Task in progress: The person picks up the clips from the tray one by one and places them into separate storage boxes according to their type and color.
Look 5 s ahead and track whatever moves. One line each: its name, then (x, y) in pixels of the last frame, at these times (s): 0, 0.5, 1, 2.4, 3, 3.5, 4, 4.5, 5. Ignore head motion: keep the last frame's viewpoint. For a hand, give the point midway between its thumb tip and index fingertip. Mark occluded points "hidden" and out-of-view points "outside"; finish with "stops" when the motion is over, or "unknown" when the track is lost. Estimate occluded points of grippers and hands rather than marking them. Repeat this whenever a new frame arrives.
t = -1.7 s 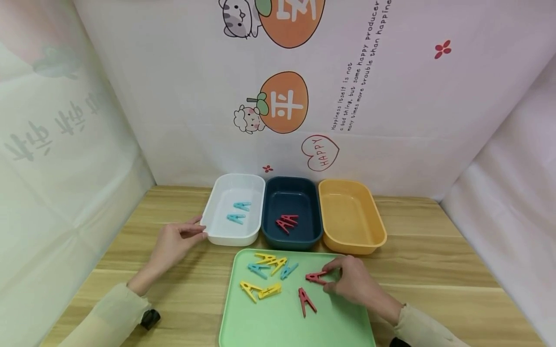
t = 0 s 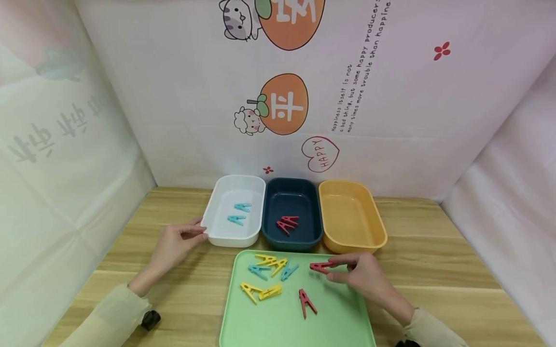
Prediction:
red clip: (321, 267) (323, 254) (319, 235) (301, 204) (286, 203) (284, 202) (282, 201) (279, 204) (279, 204)
right hand: (332, 269) (335, 256) (331, 238) (312, 205) (296, 203) (293, 202) (291, 201) (287, 204) (287, 204)

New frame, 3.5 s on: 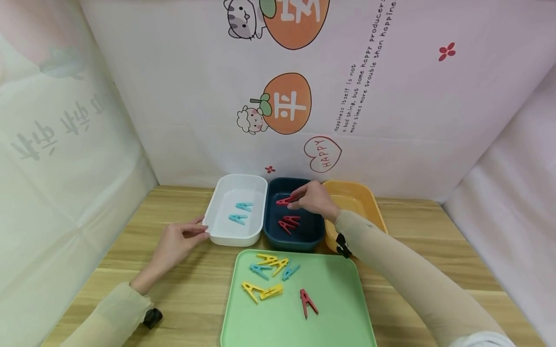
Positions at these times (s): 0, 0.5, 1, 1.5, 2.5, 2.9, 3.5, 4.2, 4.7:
red clip: (286, 201) (284, 201) (281, 204) (281, 204) (281, 212) stops
right hand: (295, 202) (293, 201) (289, 204) (289, 204) (292, 209) (293, 225) (304, 251) (315, 272) (318, 283)

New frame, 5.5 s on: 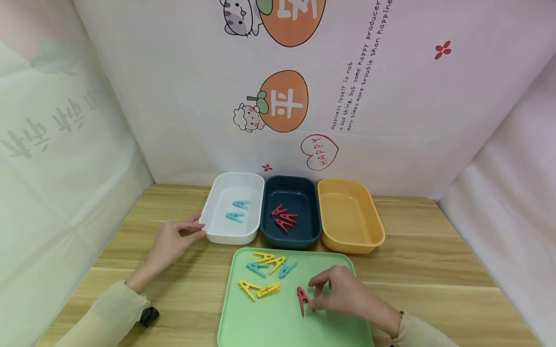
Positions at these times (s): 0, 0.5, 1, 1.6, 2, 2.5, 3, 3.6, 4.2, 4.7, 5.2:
red clip: (303, 299) (303, 297) (301, 297) (304, 299) (306, 299) (308, 299) (310, 299) (312, 297) (314, 295) stops
right hand: (312, 299) (307, 303) (301, 304) (313, 304) (317, 306) (320, 305) (324, 304) (325, 302) (326, 298) stops

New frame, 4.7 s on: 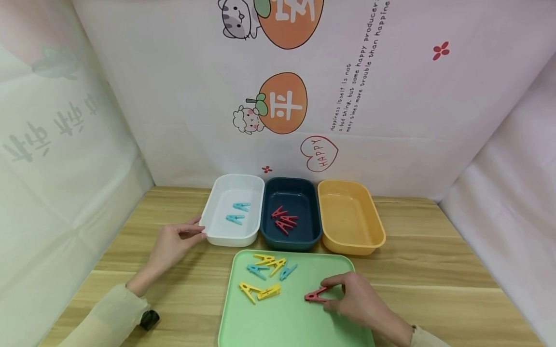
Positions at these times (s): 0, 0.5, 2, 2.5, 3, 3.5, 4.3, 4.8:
red clip: (314, 296) (316, 294) (317, 251) (316, 236) (309, 220) (306, 212) (297, 207) (294, 207)
right hand: (327, 299) (327, 296) (330, 254) (327, 238) (322, 222) (317, 213) (307, 207) (305, 207)

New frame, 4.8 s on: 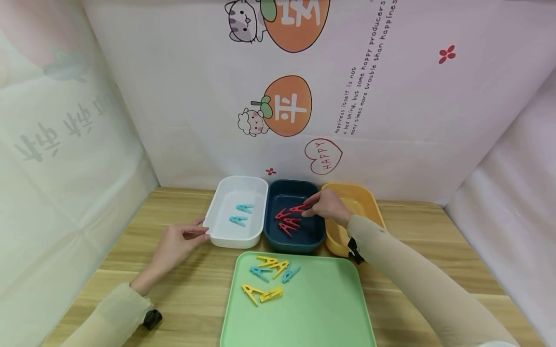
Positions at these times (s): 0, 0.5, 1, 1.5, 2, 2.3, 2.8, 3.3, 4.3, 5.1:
right hand: (309, 209) (307, 210) (307, 207) (306, 214) (310, 235) (316, 249) (322, 271) (324, 280) (318, 280) (303, 272)

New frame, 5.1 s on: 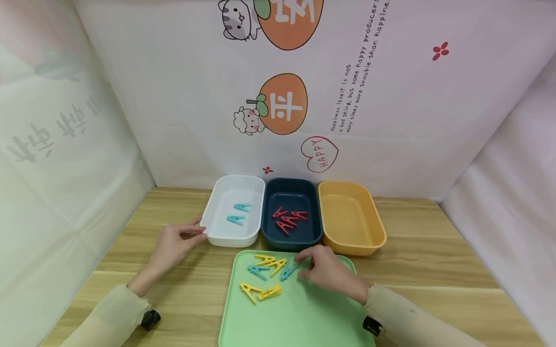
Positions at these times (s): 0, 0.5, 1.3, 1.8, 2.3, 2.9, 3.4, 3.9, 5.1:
light blue clip: (288, 273) (288, 273) (294, 275) (299, 277) (300, 278) (305, 282) (305, 279) (304, 280) (308, 261)
right hand: (301, 270) (302, 277) (305, 278) (312, 279) (314, 279) (317, 283) (316, 280) (316, 281) (321, 263)

